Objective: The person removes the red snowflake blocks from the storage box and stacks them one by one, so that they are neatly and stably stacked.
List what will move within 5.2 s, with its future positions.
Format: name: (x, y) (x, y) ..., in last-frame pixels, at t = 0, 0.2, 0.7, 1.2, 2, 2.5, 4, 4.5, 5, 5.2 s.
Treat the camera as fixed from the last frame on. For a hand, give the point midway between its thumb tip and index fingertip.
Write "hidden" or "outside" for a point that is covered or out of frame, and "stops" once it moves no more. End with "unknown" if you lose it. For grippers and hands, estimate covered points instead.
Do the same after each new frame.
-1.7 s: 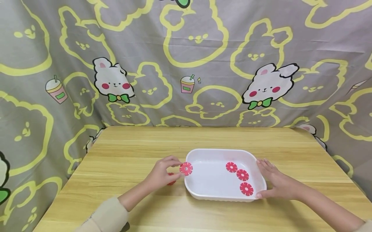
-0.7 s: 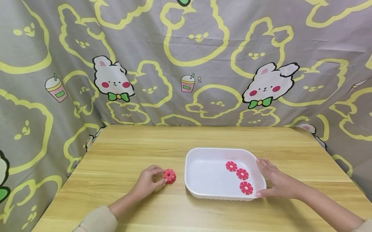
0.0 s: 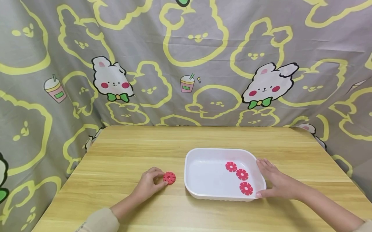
left hand: (166, 182) (166, 182) (167, 181) (169, 164) (204, 156) (222, 157) (230, 169) (229, 171) (230, 168) (229, 168)

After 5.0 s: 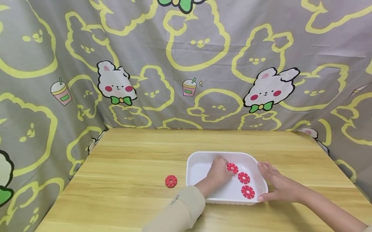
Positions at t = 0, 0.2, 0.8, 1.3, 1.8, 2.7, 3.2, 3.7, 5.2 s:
red snowflake block: (232, 169) (231, 169) (227, 171) (218, 169) (207, 169) (180, 169) (172, 176) (171, 180) (171, 181)
left hand: (231, 172) (231, 172) (226, 172) (217, 171) (205, 171) (177, 173) (169, 181) (168, 184) (182, 165)

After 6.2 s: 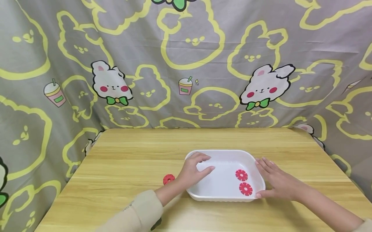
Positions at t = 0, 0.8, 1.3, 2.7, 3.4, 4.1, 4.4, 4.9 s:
red snowflake block: (246, 189) (246, 189) (246, 189) (246, 190) (237, 184) (230, 179) (224, 175) (214, 174)
left hand: (213, 165) (237, 172) (248, 178) (242, 189) (235, 184) (227, 179) (221, 177) (210, 176)

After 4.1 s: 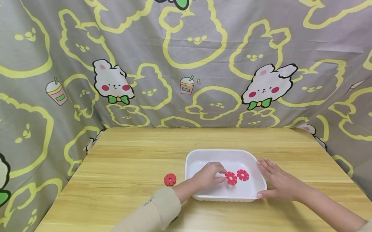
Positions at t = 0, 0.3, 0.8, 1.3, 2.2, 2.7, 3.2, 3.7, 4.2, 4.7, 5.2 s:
red snowflake block: (231, 179) (225, 175) (215, 174) (201, 172) (176, 171) (170, 177) stops
left hand: (228, 179) (222, 177) (212, 175) (197, 174) (172, 175) (166, 181) (165, 181) (165, 182) (165, 182) (165, 182) (165, 176)

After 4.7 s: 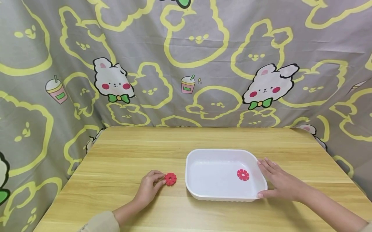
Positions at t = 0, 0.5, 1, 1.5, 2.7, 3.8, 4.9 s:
red snowflake block: (243, 175) (243, 175) (243, 175) (243, 175) (243, 175) (243, 175) (246, 182)
left hand: (165, 181) (165, 175) (178, 163) (195, 159) (246, 163) (240, 176) (241, 184)

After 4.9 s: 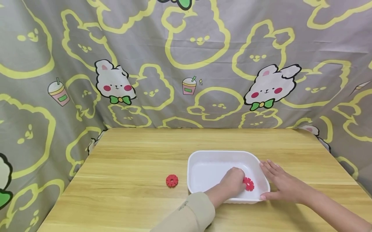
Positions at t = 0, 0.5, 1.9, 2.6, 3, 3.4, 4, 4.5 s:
red snowflake block: (248, 184) (240, 178) (214, 175) (196, 172) (185, 172) (175, 176) (172, 179) (172, 180)
left hand: (243, 186) (237, 181) (211, 176) (193, 175) (181, 176) (171, 179) (167, 183) (166, 183)

